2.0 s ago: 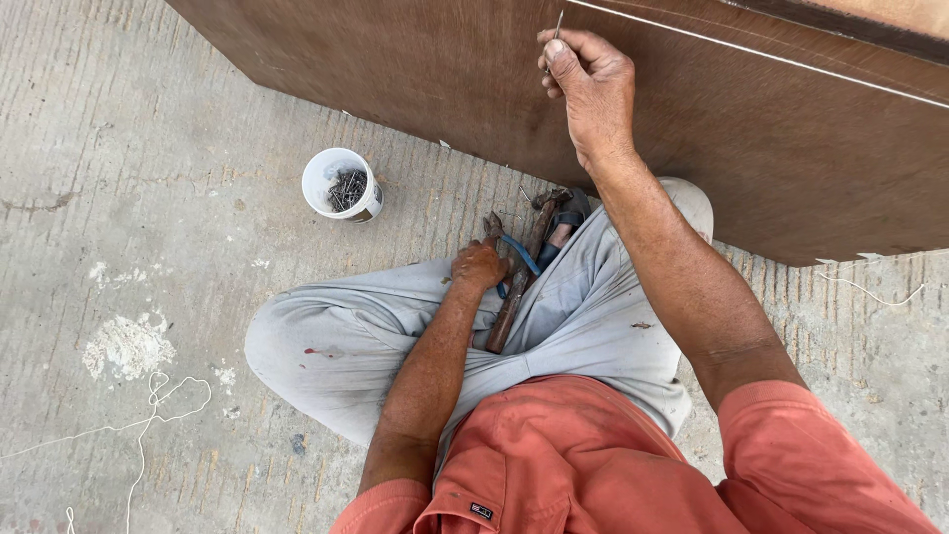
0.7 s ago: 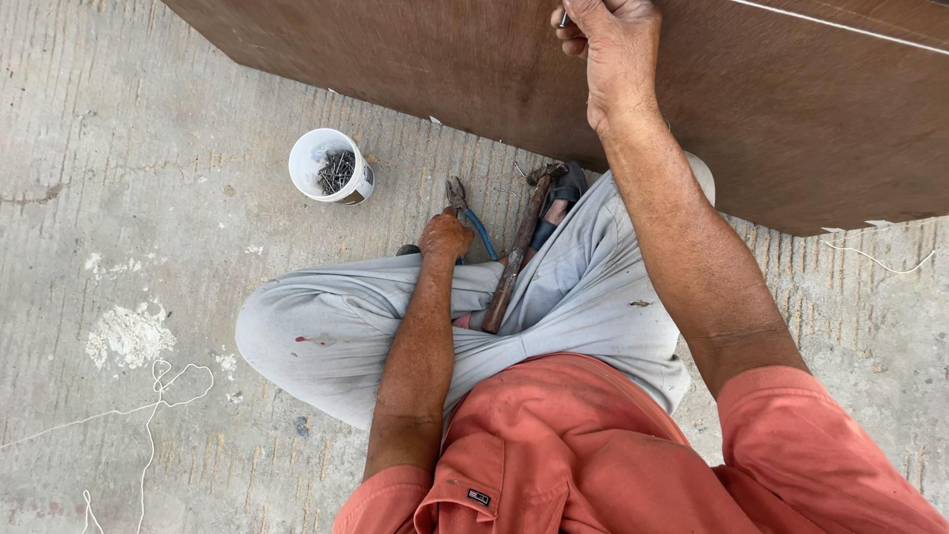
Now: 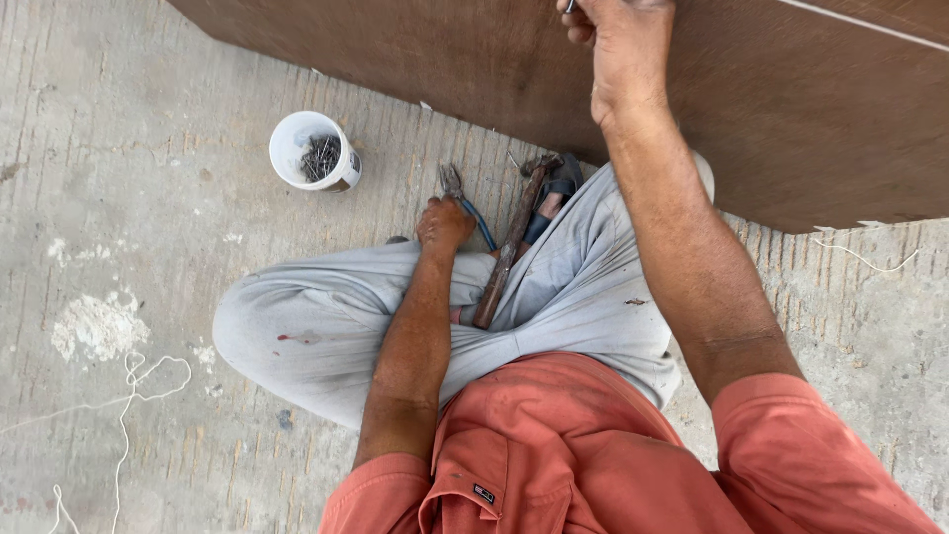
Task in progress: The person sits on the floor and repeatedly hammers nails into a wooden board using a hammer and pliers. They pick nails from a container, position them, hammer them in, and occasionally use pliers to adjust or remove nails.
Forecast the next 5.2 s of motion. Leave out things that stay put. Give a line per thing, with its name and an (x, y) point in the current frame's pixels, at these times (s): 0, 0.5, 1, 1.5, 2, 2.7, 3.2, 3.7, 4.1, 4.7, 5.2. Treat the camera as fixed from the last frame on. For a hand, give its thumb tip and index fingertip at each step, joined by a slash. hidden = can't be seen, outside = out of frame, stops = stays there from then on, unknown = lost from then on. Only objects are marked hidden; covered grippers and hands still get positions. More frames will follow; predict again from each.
wooden-handled hammer: (513, 239) (513, 238) (460, 200) (383, 167) (386, 163) (359, 98) (366, 129) (339, 117) (330, 102) (362, 105) (339, 98)
left hand: (481, 213)/(451, 192) (532, 236)/(519, 206) (467, 209)/(454, 182) (431, 175)/(414, 145) (432, 179)/(423, 147) (416, 97)/(426, 83) (422, 121)/(440, 107) (413, 136)/(422, 126) (406, 135)/(417, 127) (423, 130)/(429, 89) (409, 142)/(407, 101)

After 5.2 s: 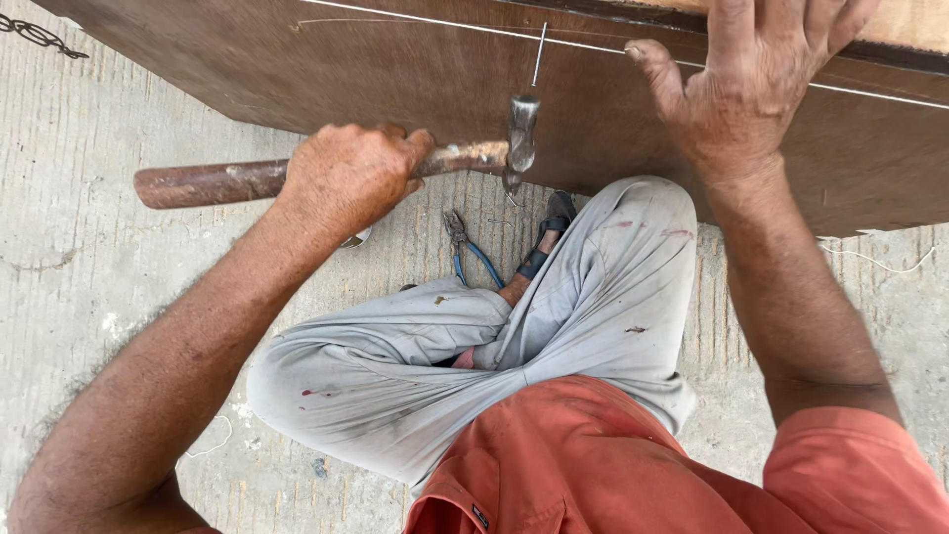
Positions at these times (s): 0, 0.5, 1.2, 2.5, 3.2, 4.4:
wooden-handled hammer: (344, 171) (352, 202) (305, 194) (329, 203) (295, 148) (305, 196)
left hand: (411, 198)/(406, 162) (411, 205)/(402, 195) (386, 215)/(395, 208) (393, 228)/(397, 226) (377, 214)/(374, 211) (365, 241)/(360, 245)
right hand: (654, 61)/outside (675, 74)/(684, 17) (659, 88)/(674, 15) (654, 89)/(670, 21) (651, 80)/(670, 24) (650, 78)/(668, 19)

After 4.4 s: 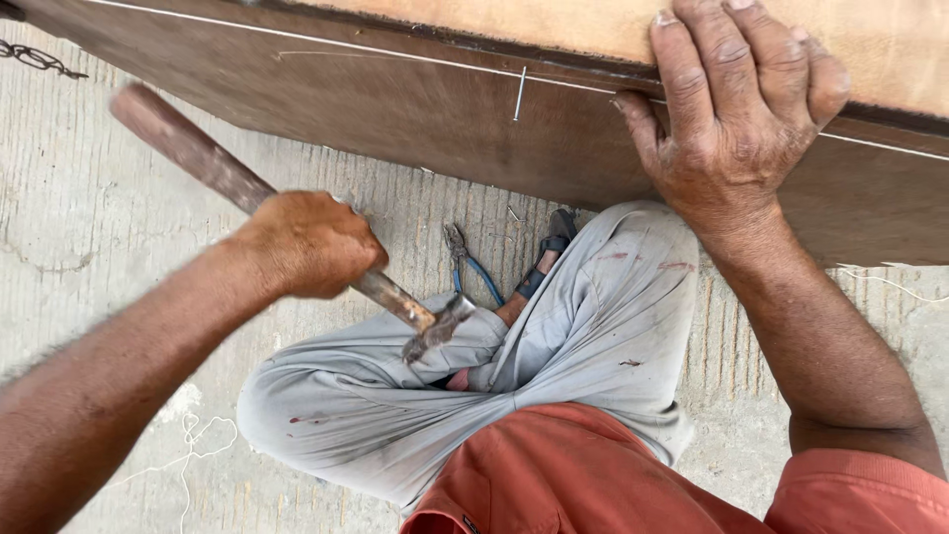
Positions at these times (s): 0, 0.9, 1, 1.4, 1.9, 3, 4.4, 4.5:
wooden-handled hammer: (297, 220) (303, 194) (295, 127) (305, 160) (284, 118) (338, 255) (362, 262) (370, 275)
left hand: (357, 264)/(353, 267) (366, 231)/(364, 233) (372, 194)/(373, 191) (377, 220)/(376, 215) (364, 204)/(362, 200) (391, 273)/(398, 277) (397, 271)/(409, 262) (405, 276)/(415, 269)
right hand: (653, 102)/(671, 45) (651, 107)/(673, 44) (652, 109)/(672, 46) (649, 126)/(675, 46) (643, 126)/(667, 52) (653, 122)/(673, 49) (656, 113)/(684, 33) (657, 112)/(685, 30)

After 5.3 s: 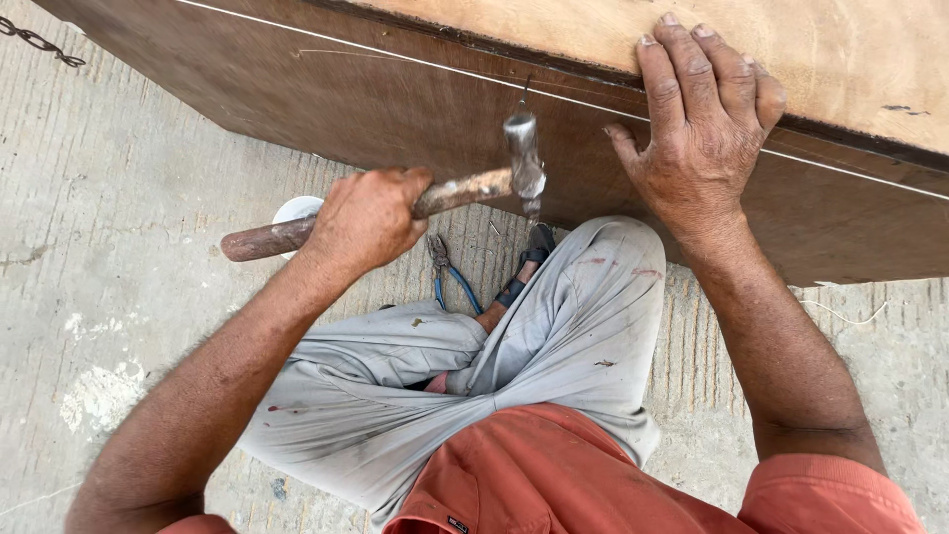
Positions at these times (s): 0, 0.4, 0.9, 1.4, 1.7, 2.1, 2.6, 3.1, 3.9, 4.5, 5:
wooden-handled hammer: (389, 208) (374, 177) (343, 256) (366, 262) stops
blue-handled pliers: (445, 268) (445, 268) (445, 268) (445, 268) (448, 270) (446, 246) (522, 134) (520, 116) (483, 128) (511, 123) (519, 109)
left hand: (414, 206)/(418, 191) (399, 177)/(399, 166) (385, 253)/(379, 241) (447, 251)/(423, 240) (443, 265)/(429, 250) (459, 243)/(453, 223) (530, 146)/(526, 113) (530, 132)/(524, 102) (520, 174)/(508, 146) (540, 174)/(534, 139) (503, 130)/(500, 103)

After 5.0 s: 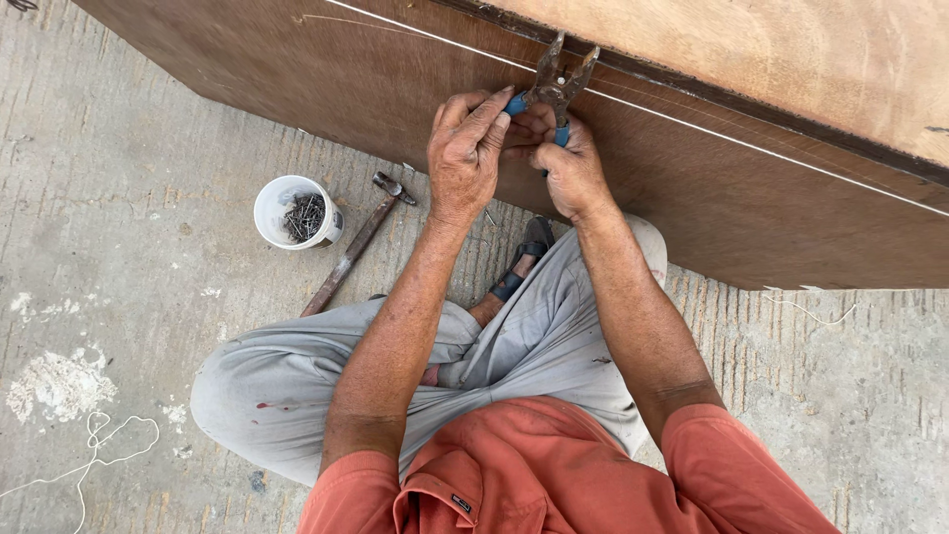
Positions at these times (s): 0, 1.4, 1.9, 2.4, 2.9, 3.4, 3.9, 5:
wooden-handled hammer: (353, 249) (353, 249) (362, 248) (375, 248) (390, 229) (462, 222) (475, 213) (449, 161)
blue-handled pliers: (547, 101) (582, 101) (585, 114) (580, 126) (576, 130) (581, 135) (588, 133) (561, 147)
steel nail: (560, 77) hidden hidden hidden hidden hidden hidden (481, 184)
left hand: (508, 119)/(508, 90) (445, 204)/(437, 187) (385, 234)/(372, 217) (392, 236)/(374, 227) (408, 228)/(395, 222) (481, 215)/(492, 185) (497, 200)/(504, 180) (459, 177)/(473, 163)
right hand: (536, 158)/(515, 112) (543, 144)/(521, 132) (568, 135)/(532, 140) (565, 147)/(526, 158) (562, 148)/(522, 163) (560, 158)/(529, 158) (565, 150)/(535, 159) (545, 166)/(508, 175)

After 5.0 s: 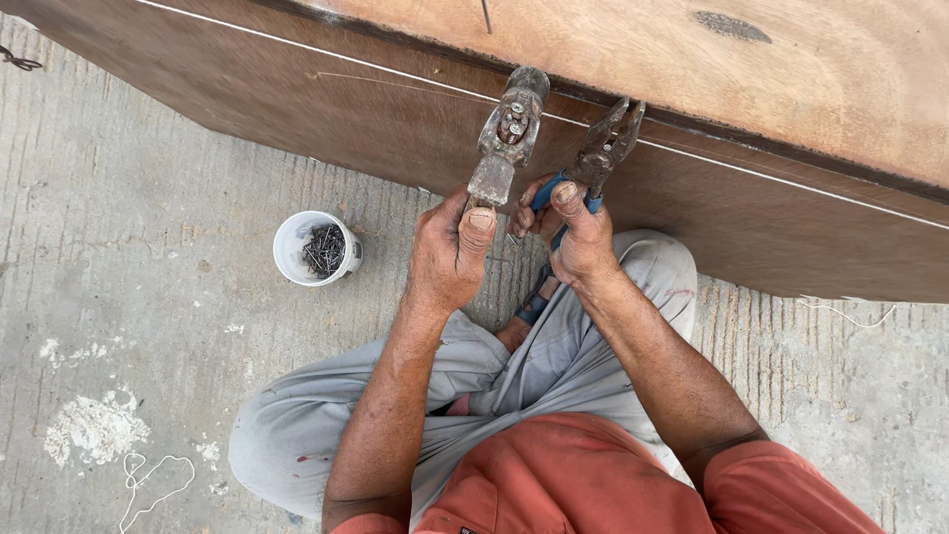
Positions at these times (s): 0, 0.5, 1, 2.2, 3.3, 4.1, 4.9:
wooden-handled hammer: (477, 208) (476, 215) (350, 290) (133, 68) outside (20, 41) (242, 85)
blue-handled pliers: (587, 172) (585, 171) (579, 167) (564, 164) stops
left hand: (485, 216)/(494, 192) (491, 242)/(488, 223) (361, 311)/(370, 276) (134, 52)/(108, 22) (51, 45)/(17, 9) (133, 32)/(65, 6) (229, 83)/(167, 58)
right hand: (572, 195)/(531, 200) (570, 192)/(530, 199) (565, 187)/(526, 196) (554, 181)/(515, 191) stops

